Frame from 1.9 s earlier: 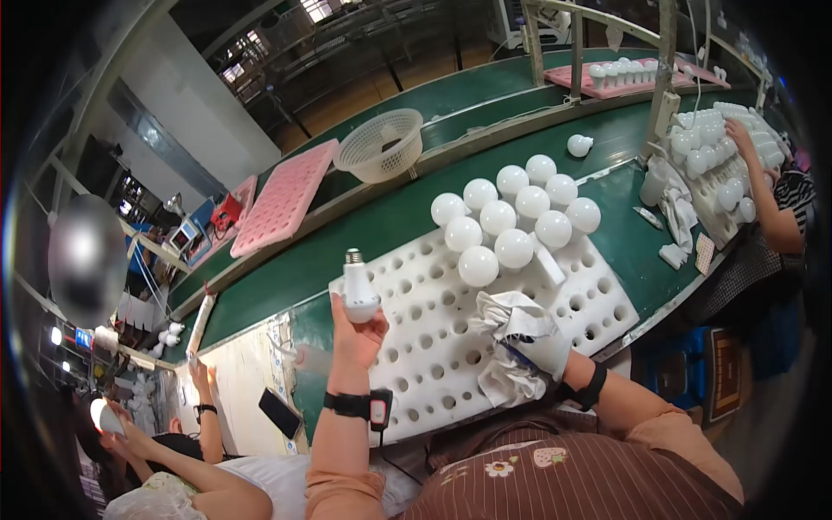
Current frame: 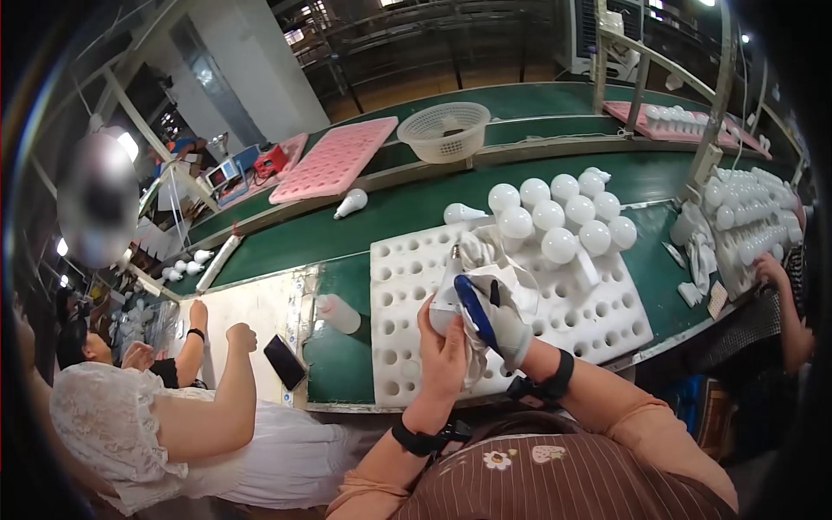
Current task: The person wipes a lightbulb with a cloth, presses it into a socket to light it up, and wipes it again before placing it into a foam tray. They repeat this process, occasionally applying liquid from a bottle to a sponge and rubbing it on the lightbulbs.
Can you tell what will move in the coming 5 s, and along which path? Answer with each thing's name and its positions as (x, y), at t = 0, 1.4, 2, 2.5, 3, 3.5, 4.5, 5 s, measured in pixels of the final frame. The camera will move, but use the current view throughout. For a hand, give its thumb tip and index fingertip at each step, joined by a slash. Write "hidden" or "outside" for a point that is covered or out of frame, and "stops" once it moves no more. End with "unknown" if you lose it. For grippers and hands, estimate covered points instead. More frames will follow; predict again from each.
white LED lightbulb: (447, 296) (518, 326) (513, 331) (520, 324) (526, 326) (527, 333) (528, 333) (525, 339)
white wiping cloth: (494, 289) (451, 323) stops
small white sponge: (586, 269) (569, 289) hidden hidden hidden hidden hidden hidden
left hand: (451, 317)/(441, 295) (520, 348)/(512, 301) (524, 348)/(507, 307) (527, 347)/(508, 307) (527, 348)/(515, 300) (530, 354)/(523, 300) (527, 356)/(522, 303) (524, 358)/(526, 306)
right hand: (460, 304)/(458, 285) (575, 314)/(577, 283) (549, 338)/(542, 314) (561, 323)/(558, 300) (565, 328)/(557, 298) (564, 342)/(555, 311) stops

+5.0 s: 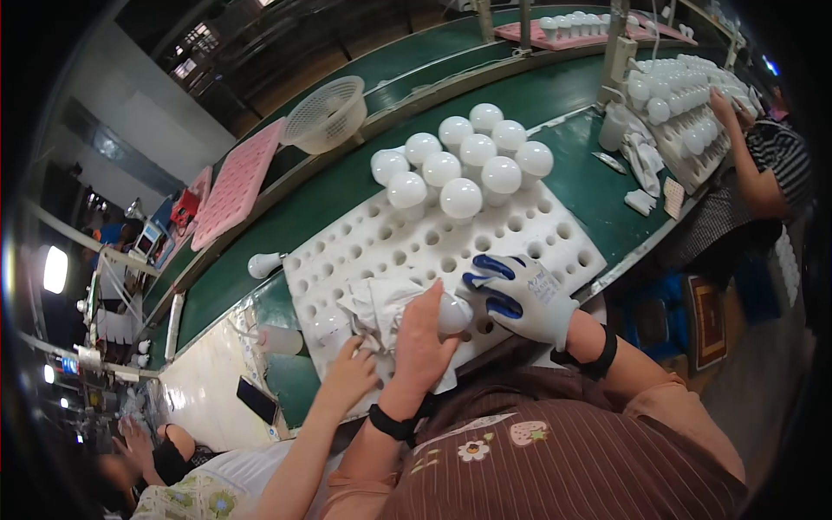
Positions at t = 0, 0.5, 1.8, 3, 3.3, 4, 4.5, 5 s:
white LED lightbulb: (452, 312) (450, 306) (471, 284) (490, 286) (440, 312) (451, 303) stops
left hand: (457, 333)/(435, 281) (382, 338)/(334, 315) (462, 306)/(451, 290) (480, 296)/(475, 280) (489, 301)/(480, 285) (501, 302)/(491, 280) (504, 301)/(490, 286) (498, 301)/(487, 288)
right hand: (495, 305)/(476, 277) (514, 273)/(496, 243) (560, 263)/(553, 232) (554, 274)/(551, 239) (529, 308)/(514, 269) (549, 288)/(531, 255) (544, 295)/(531, 261) (554, 284)/(537, 251)

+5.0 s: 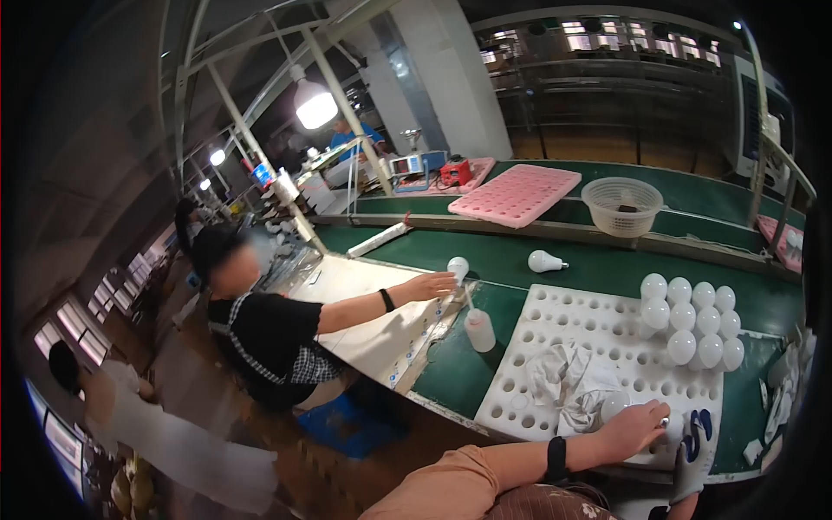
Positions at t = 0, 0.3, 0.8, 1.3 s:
white LED lightbulb: (620, 408) (620, 409) (618, 408) (641, 407)

